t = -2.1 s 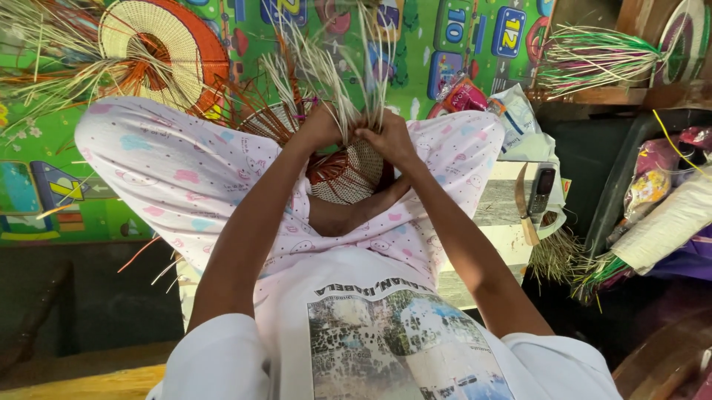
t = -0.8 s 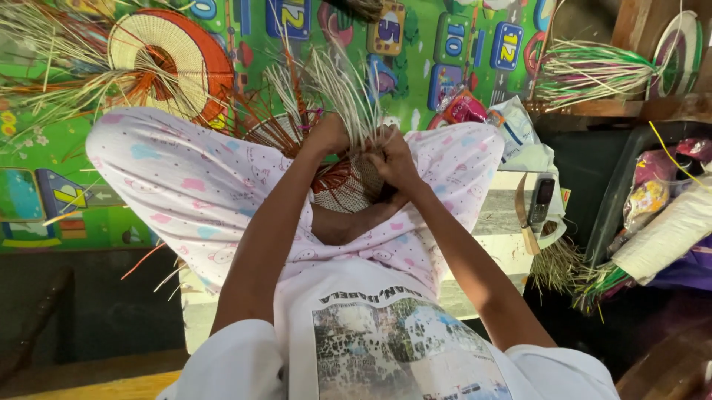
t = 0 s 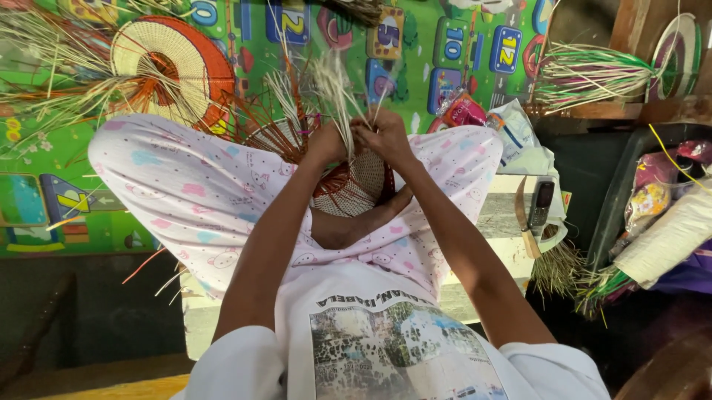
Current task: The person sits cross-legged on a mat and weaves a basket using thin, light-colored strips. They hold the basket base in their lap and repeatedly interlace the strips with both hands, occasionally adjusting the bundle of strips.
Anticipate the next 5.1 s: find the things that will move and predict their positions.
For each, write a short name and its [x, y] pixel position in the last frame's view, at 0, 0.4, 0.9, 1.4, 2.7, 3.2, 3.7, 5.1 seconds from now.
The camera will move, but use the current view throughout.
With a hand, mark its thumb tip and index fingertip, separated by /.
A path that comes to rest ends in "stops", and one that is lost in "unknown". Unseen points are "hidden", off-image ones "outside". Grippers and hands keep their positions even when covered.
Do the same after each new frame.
round cream and orange woven basket: [349, 184] [348, 186] [350, 187] [346, 186] [348, 187] [347, 187] [346, 187] [357, 200]
bundle of thin pale strips: [338, 102] [344, 108] [342, 107] [341, 111] [344, 111] [343, 113] [344, 113] [366, 160]
right hand: [352, 127]/[356, 126] [368, 155]/[372, 149] [361, 141]/[366, 139] [369, 139]/[370, 140] [366, 136]/[370, 134] [374, 145]/[375, 144] [371, 150]/[372, 149] [489, 341]/[478, 338]

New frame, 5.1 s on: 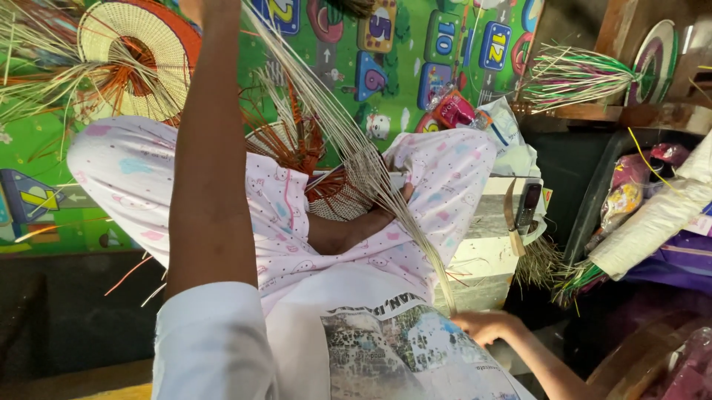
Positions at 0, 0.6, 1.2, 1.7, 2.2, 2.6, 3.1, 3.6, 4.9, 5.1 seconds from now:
round cream and orange woven basket: [344, 191] [335, 182] [335, 187] [337, 185] [335, 180] [337, 184] [333, 183] [336, 185] [326, 174] [329, 173]
bundle of thin pale strips: [354, 150] [357, 157] [354, 164] [360, 166] [359, 163] [362, 167] [360, 163] [359, 165] [336, 145] [342, 145]
right hand: [472, 331]/[462, 328] [369, 139]/[359, 125] [356, 129]/[355, 125] [382, 127]/[375, 125] [353, 150]/[357, 131] [423, 85]/[415, 88] [355, 146]/[352, 129] [390, 125]/[384, 121] [321, 128]/[314, 124] [329, 139]/[325, 145]

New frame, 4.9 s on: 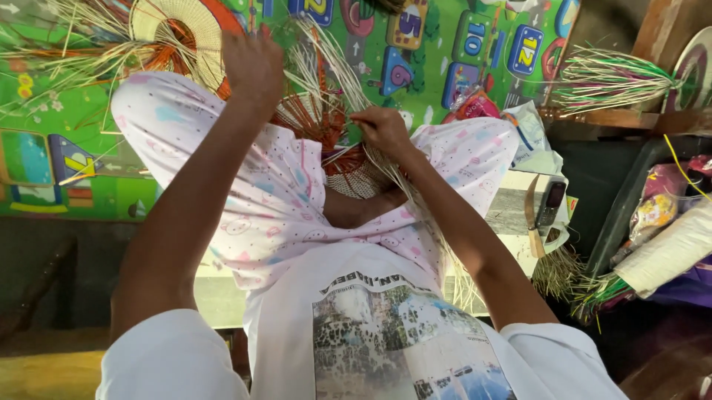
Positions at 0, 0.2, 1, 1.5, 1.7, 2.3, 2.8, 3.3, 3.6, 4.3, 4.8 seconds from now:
round cream and orange woven basket: [357, 171] [359, 171] [362, 176] [366, 167] [369, 164] [371, 163] [378, 156] [375, 164] [374, 174] stops
bundle of thin pale strips: [373, 139] [377, 141] [376, 148] [385, 132] [385, 132] [385, 132] [385, 132] [384, 118] [392, 140] [387, 125] [385, 126]
left hand: [263, 76]/[257, 81] [303, 102]/[306, 96] [335, 171]/[334, 176] [334, 162]/[333, 158] [330, 160]/[325, 163] [291, 121]/[280, 118] [219, 160]/[213, 162] [240, 266]/[229, 270] [355, 141]/[357, 138] [340, 13]/[344, 21] [364, 51]/[359, 61]
right hand: [358, 125]/[351, 120] [364, 136]/[359, 142] [354, 115]/[353, 116] [343, 174]/[340, 165] [345, 171]/[336, 158] [343, 168]/[336, 144] [347, 171]/[339, 151] [360, 158]/[358, 156] [406, 130]/[403, 127] [393, 127]/[389, 125] [407, 137]/[401, 111]

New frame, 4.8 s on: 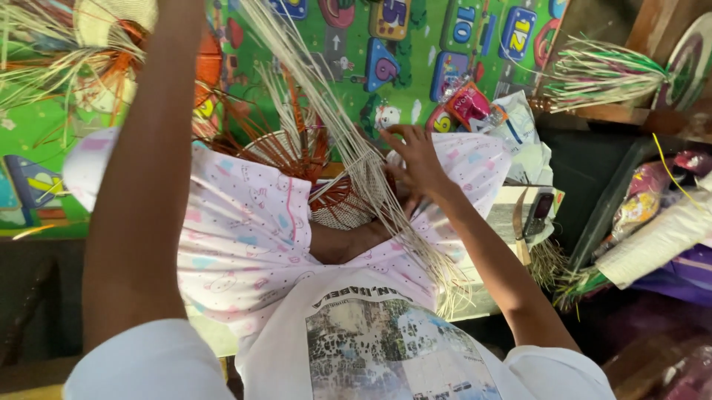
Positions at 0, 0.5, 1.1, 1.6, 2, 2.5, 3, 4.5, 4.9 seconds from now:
round cream and orange woven basket: [346, 200] [347, 183] [347, 192] [343, 190] stops
bundle of thin pale strips: [356, 156] [352, 122] [333, 101] [327, 95] [331, 99] [326, 99] [327, 106] [330, 109] [338, 106]
left hand: [328, 68]/[324, 77] [339, 154]/[341, 149] [348, 153]/[340, 157] [349, 151]/[337, 147] [348, 145]/[335, 152] [349, 153]/[338, 145] [352, 149]/[329, 145] [350, 146]/[347, 135] [353, 144]/[353, 131]
right hand: [382, 159]/[373, 135] [384, 142]/[374, 129] [340, 138]/[351, 134] [339, 133]/[347, 125] [340, 132]/[345, 127] [342, 131]/[347, 124] [335, 127]/[342, 121] [359, 135]/[363, 127] [348, 154]/[352, 144]

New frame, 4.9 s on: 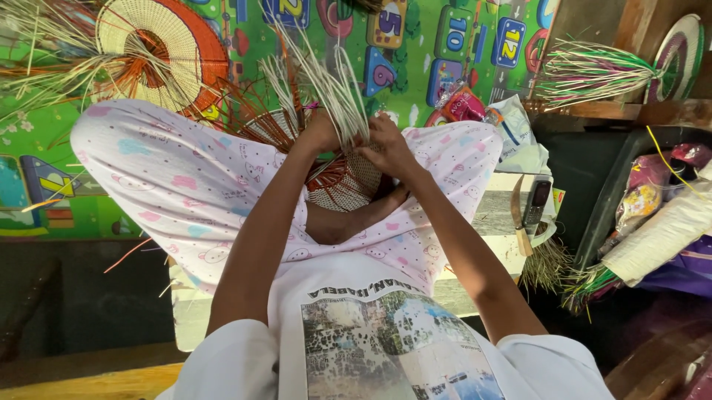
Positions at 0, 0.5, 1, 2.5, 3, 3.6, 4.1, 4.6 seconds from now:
bundle of thin pale strips: [344, 100] [336, 101] [332, 99] [332, 98] [335, 96] [330, 93] [334, 103] [338, 104]
left hand: [358, 138]/[358, 129] [363, 142]/[361, 127] [365, 138]/[359, 113] [358, 151]/[356, 132] [362, 137]/[351, 135] [358, 146]/[354, 142] [357, 141]/[351, 137] [357, 138]/[346, 141]
right hand: [353, 148]/[357, 138] [357, 139]/[362, 136] [357, 144]/[357, 138] [350, 115]/[360, 122] [357, 123]/[362, 116] [350, 116]/[357, 113] [361, 136]/[371, 137] [360, 146]/[362, 143]

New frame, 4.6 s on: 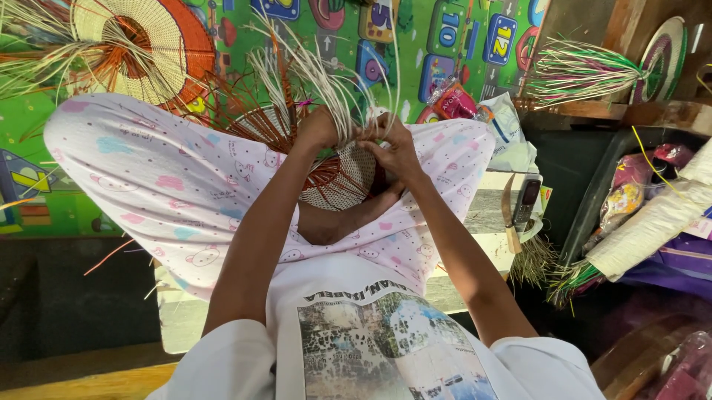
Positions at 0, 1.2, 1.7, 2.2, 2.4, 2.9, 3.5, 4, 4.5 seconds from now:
bundle of thin pale strips: [336, 98] [327, 94] [331, 97] [328, 97] [329, 95] [332, 98] [331, 73] [336, 104] [366, 144]
left hand: [355, 133]/[342, 136] [355, 128]/[337, 133] [346, 132]/[335, 131] [348, 126]/[335, 136] [349, 121]/[330, 134] [349, 132]/[333, 140] [315, 79]/[316, 93] [275, 23]/[262, 17] [328, 1]/outside
right hand: [360, 141]/[362, 138] [356, 124]/[364, 124] [360, 132]/[362, 132] [359, 116]/[362, 113] [356, 128]/[357, 118] [366, 129]/[360, 128] [339, 140]/[338, 133] [402, 161]/[405, 160] [461, 291]/[472, 296]

